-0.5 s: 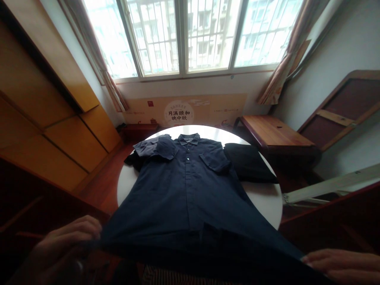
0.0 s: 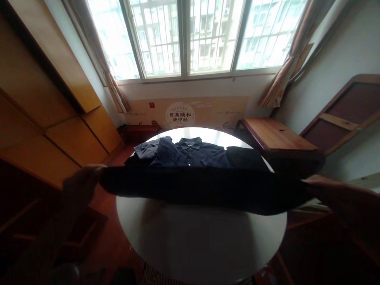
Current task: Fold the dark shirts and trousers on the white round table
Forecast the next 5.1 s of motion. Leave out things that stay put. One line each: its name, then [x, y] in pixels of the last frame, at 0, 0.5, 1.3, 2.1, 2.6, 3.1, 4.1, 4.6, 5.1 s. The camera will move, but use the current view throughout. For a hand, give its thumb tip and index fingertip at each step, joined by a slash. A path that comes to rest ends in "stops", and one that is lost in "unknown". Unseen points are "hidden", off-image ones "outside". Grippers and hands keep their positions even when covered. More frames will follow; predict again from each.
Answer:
navy button-up shirt: [193, 176] [194, 163] [193, 161] [191, 197] [191, 210] [191, 210] [194, 203] [188, 202] [194, 190]

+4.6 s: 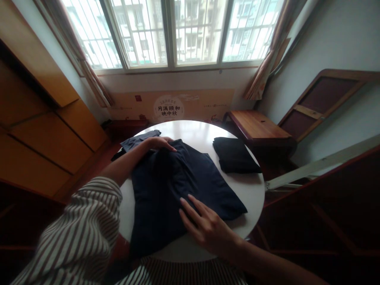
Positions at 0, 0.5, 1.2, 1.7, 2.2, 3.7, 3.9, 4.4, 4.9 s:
navy button-up shirt: [178, 192] [183, 180] [191, 177] [190, 178] [188, 178] [212, 144] [201, 176] [197, 183] [197, 185]
left hand: [176, 152]/[178, 150] [165, 123]/[164, 125] [169, 185]/[179, 175] [166, 186]/[174, 182] [165, 191]/[168, 186] [167, 104]/[175, 110] [171, 128]/[175, 133] [185, 144]/[182, 146] [189, 142]/[187, 145]
right hand: [190, 223]/[179, 213] [226, 166]/[218, 151] [216, 193]/[201, 190] [217, 197]/[199, 192] [208, 226]/[197, 203] [215, 183]/[198, 174] [182, 226]/[177, 208] [215, 184]/[217, 174] [222, 197]/[228, 181]

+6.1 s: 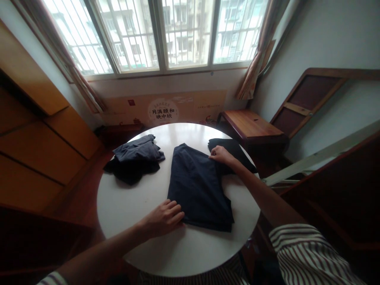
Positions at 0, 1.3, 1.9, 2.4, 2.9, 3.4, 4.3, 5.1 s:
navy button-up shirt: [198, 188] [194, 184] [186, 174] stops
left hand: [184, 222]/[181, 219] [182, 147]/[180, 144] [178, 157]/[178, 152] [178, 205]/[181, 196] [168, 202]/[176, 199] [175, 185]/[176, 186] [190, 149]/[189, 146] [182, 192]/[184, 185]
right hand: [210, 157]/[211, 157] [223, 226]/[203, 208] [216, 192]/[202, 185] [217, 191]/[205, 185] [219, 190]/[205, 188] [199, 182]/[199, 186] [173, 209]/[172, 184] [212, 204]/[203, 197]

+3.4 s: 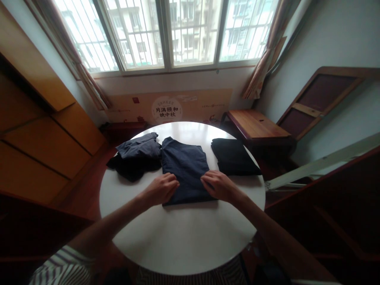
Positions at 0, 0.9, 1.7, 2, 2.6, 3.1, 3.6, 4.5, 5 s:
left hand: [176, 184]/[177, 185] [193, 149]/[192, 145] [183, 191]/[186, 184] [165, 205]/[173, 200] [162, 202]/[166, 205] [170, 201]/[177, 197] [174, 206]/[181, 202] [174, 164]/[167, 151] [166, 177]/[162, 157]
right hand: [201, 182]/[200, 185] [174, 208]/[173, 183] [213, 204]/[204, 197] [219, 198]/[209, 195] [220, 195]/[207, 195] [208, 191]/[206, 194] [178, 162]/[176, 155] [195, 164]/[198, 162] [209, 166]/[213, 152]

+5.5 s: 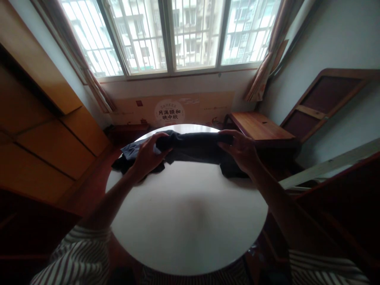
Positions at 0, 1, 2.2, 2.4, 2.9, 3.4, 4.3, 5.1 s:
navy button-up shirt: [195, 147] [192, 177] [194, 176] [176, 177] [194, 195] [194, 197] [192, 196] [192, 173]
left hand: [170, 150]/[167, 137] [172, 178]/[167, 171] [172, 191]/[181, 185] [178, 164]/[180, 157] [173, 154]/[172, 155] [187, 166]/[184, 167] [200, 166]/[191, 167] [194, 166]/[195, 157]
right hand: [217, 146]/[219, 136] [213, 171]/[211, 163] [193, 196]/[183, 182] [187, 180]/[182, 175] [200, 182]/[200, 177] [209, 215]/[217, 192] [196, 195]/[195, 179] [197, 170]/[193, 173]

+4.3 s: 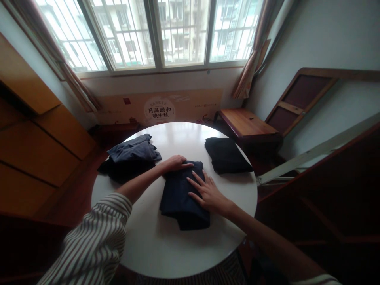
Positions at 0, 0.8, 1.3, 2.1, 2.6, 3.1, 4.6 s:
navy button-up shirt: [185, 195] [184, 172] [184, 170] [229, 145] [227, 150] stops
grey garment with dark band: [133, 150] [133, 150] [133, 150] [133, 150] [133, 150] [133, 150] [180, 168]
left hand: [192, 164]/[183, 165] [187, 164]/[187, 155] [173, 180]/[175, 180] [223, 155]/[223, 155] [222, 157]/[221, 156] [224, 170]/[222, 179] [167, 159]/[169, 156]
right hand: [189, 193]/[187, 178] [189, 168]/[185, 171] [184, 152]/[188, 151] [230, 130]/[226, 131] [224, 133]/[227, 129] [206, 145]/[207, 136] [197, 163]/[195, 163]

